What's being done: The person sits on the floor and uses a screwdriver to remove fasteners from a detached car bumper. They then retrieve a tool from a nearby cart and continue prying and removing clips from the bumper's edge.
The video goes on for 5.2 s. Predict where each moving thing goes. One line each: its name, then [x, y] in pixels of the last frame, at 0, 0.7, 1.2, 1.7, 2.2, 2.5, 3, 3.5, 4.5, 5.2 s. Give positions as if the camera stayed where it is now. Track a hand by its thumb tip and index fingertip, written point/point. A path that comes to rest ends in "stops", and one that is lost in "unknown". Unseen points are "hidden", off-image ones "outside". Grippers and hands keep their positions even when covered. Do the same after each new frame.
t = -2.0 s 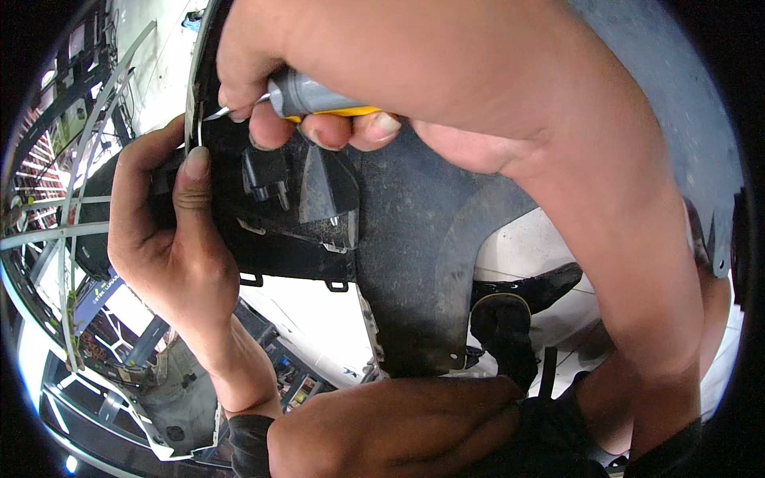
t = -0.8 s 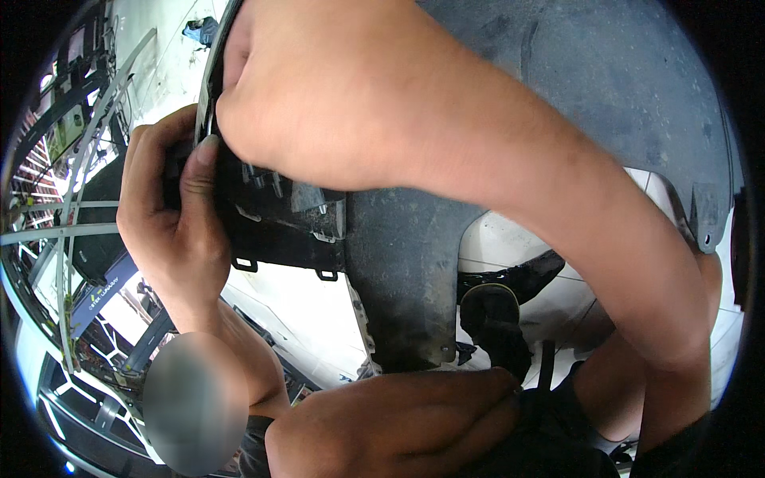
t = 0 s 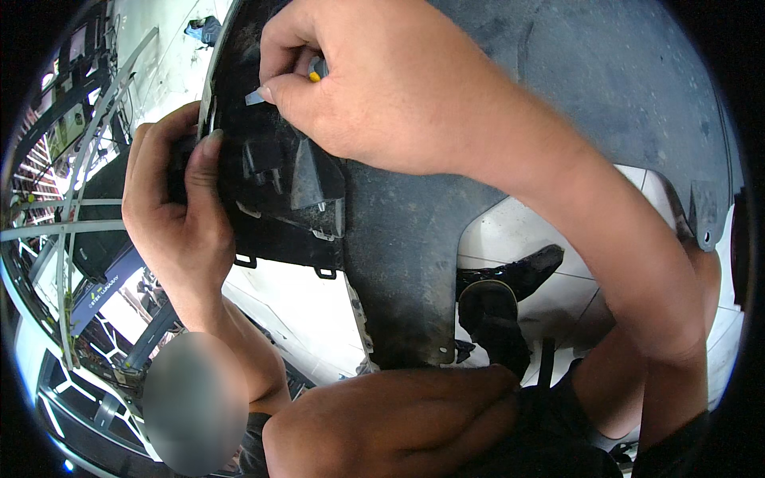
yellow and grey flathead screwdriver: [311, 73] [276, 119] [288, 121] [233, 134] [249, 132] [259, 131] [355, 152] [262, 172] [252, 145] [283, 233]
dark grey plastic car bumper: [562, 84] [535, 84] [544, 78] [532, 83] [540, 74] [563, 58] [564, 70] [549, 73] [560, 68] [511, 110]
left hand: [211, 132]/[208, 111] [209, 152]/[201, 119] [212, 149]/[199, 109] [213, 149]/[202, 105] [215, 159]/[201, 114] [221, 143]/[201, 109] [224, 126]/[200, 105] [222, 139]/[203, 109] [220, 133]/[205, 102] [202, 112]/[188, 94]
right hand: [288, 65]/[302, 86] [216, 144]/[259, 126] [228, 131]/[262, 125] [263, 182]/[274, 152] [237, 176]/[239, 126] [240, 147]/[257, 133] [322, 171]/[324, 125] [241, 190]/[257, 163] [236, 161]/[250, 139] [293, 245]/[284, 221]

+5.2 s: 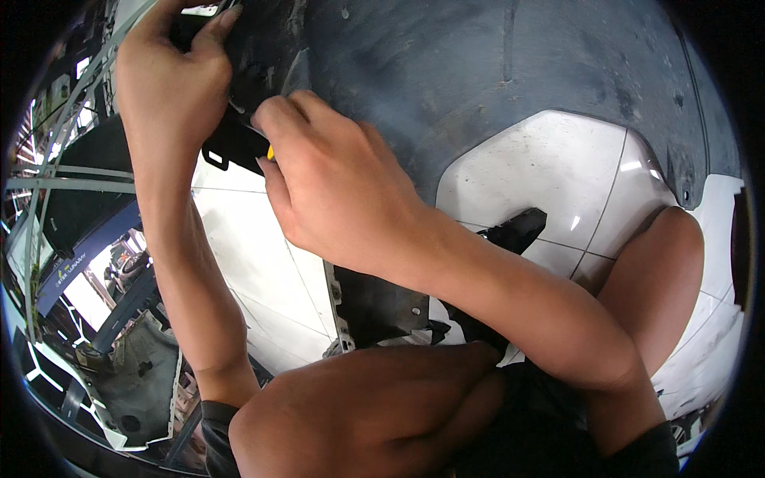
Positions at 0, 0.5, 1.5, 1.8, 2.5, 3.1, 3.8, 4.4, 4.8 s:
yellow and grey flathead screwdriver: [270, 151] [259, 130] [268, 80] [329, 70] [382, 169] [350, 171] [340, 187] [332, 182] [336, 166]
dark grey plastic car bumper: [502, 54] [509, 22] outside [592, 6] [520, 28] [460, 20] [468, 15] [493, 12] [456, 42]
left hand: [220, 22]/[210, 7] [227, 13]/[223, 9] outside outside [193, 38]/[171, 22] [314, 156]/[309, 153] [306, 158]/[304, 162] [326, 160]/[318, 147] [332, 158]/[324, 140]
right hand: [278, 167]/[273, 137] [248, 139]/[266, 110] [250, 92]/[266, 74] [296, 80]/[314, 48] [357, 177]/[355, 155] [323, 171]/[334, 157] [317, 174]/[333, 149] [317, 180]/[321, 164] [319, 170]/[334, 154]

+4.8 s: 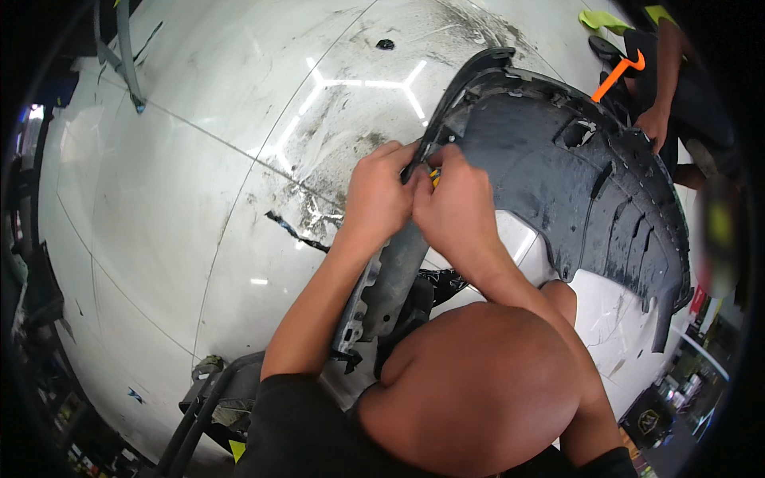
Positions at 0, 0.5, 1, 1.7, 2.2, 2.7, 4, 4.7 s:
yellow and grey flathead screwdriver: [435, 177] [438, 164] [447, 190] [449, 192] [441, 172] [456, 177] [441, 155] [512, 215]
dark grey plastic car bumper: [550, 173] [552, 177] [551, 173] [551, 176] [551, 170] [554, 168] [558, 187] [564, 167]
right hand: [424, 171]/[435, 170] [428, 159]/[439, 158] [438, 183]/[444, 168] [447, 170]/[436, 171] [433, 164]/[441, 161] [442, 162]/[447, 165] [432, 158]/[447, 156] [501, 212]/[506, 204]

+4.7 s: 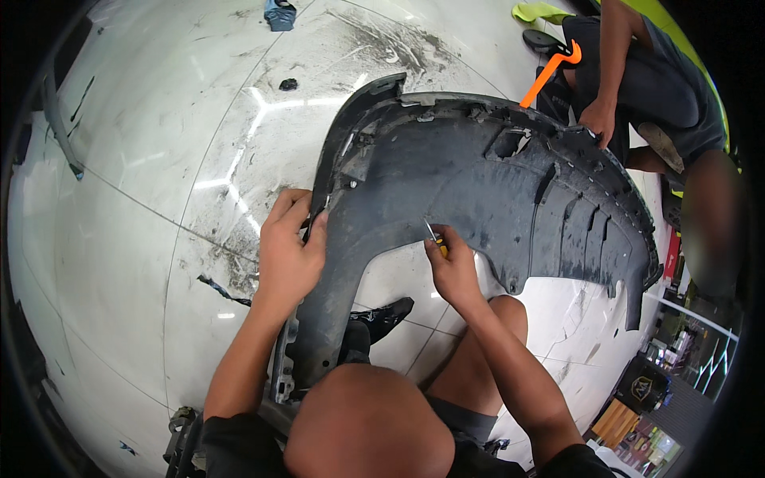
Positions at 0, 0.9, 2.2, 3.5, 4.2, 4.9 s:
yellow and grey flathead screwdriver: [439, 243] hidden [445, 219] [321, 199] [321, 226] [301, 235]
dark grey plastic car bumper: [484, 191] [471, 188] [462, 180] [483, 180] [492, 191] [472, 191]
left hand: [322, 217]/[320, 200] [332, 278]/[337, 226] [335, 173]/[332, 192] [320, 149]/[331, 139] [337, 138]/[351, 137] [287, 67]/[289, 106]
right hand: [426, 242]/[432, 231] [436, 231]/[437, 224] [438, 221]/[436, 220] [290, 207]/[323, 232] [295, 225]/[309, 249] [281, 236]/[297, 254]

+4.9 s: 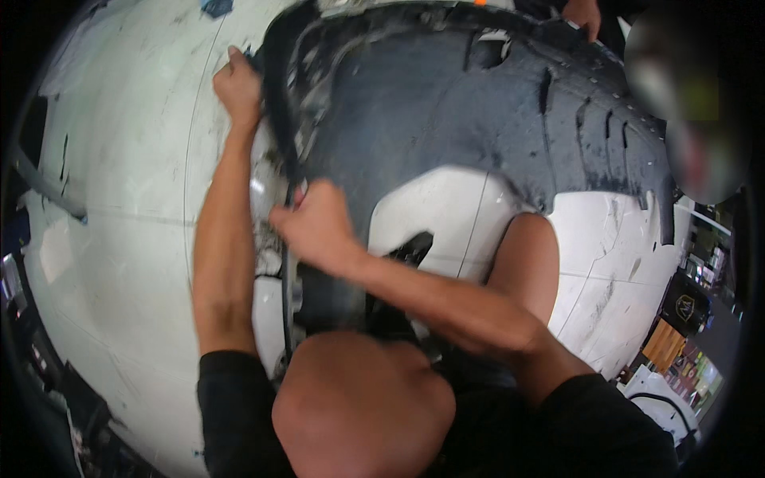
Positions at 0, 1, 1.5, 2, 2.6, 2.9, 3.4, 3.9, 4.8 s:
yellow and grey flathead screwdriver: [299, 194] [319, 202] [344, 195] [324, 205] [312, 212] [311, 217] [298, 217] [429, 141] [433, 62]
dark grey plastic car bumper: [466, 108] [448, 101] [418, 101] [449, 93] [477, 94] [476, 95] [488, 98] [513, 90] [504, 77]
left hand: [242, 44]/[258, 78] [269, 38]/[291, 73] [269, 29]/[286, 69] [271, 39]/[287, 73] [297, 41]/[297, 51] [311, 53]/[308, 27] [340, 41]/[356, 9] [321, 68]/[338, 28] [323, 21]/outside
right hand: [279, 201]/[299, 213] [296, 210]/[319, 224] [302, 209]/[326, 220] [292, 212]/[319, 226] [289, 214]/[309, 229] [283, 218]/[308, 233] [275, 222]/[300, 235] [396, 137]/[403, 129] [415, 57]/[415, 56]

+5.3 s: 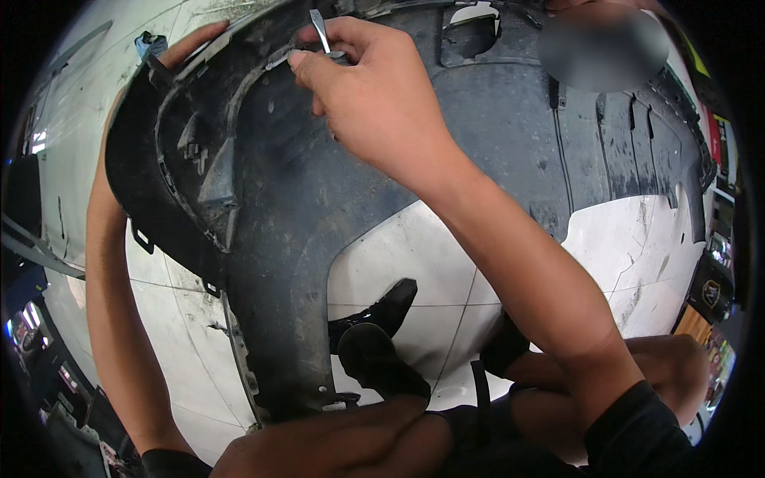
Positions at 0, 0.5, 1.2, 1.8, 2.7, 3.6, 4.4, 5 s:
yellow and grey flathead screwdriver: [330, 53] [375, 44] [319, 60] [305, 147] [278, 141] [314, 141] [307, 127] [298, 134]
dark grey plastic car bumper: [466, 119] [486, 117] [457, 111] [458, 105] [473, 131] [447, 140] stops
left hand: [192, 85]/[217, 36] [204, 113]/[213, 52] [198, 150]/[198, 74] [216, 186]/[230, 139] [213, 153]/[221, 128] [225, 124]/[234, 77] [231, 118]/[240, 75] [232, 135]/[248, 87]
right hand: [297, 64]/[304, 55] [318, 36]/[323, 57] [230, 47]/[260, 96] [238, 112]/[252, 168] [224, 111]/[233, 162] [281, 141]/[283, 120] [272, 135]/[288, 106] [274, 135]/[271, 128]

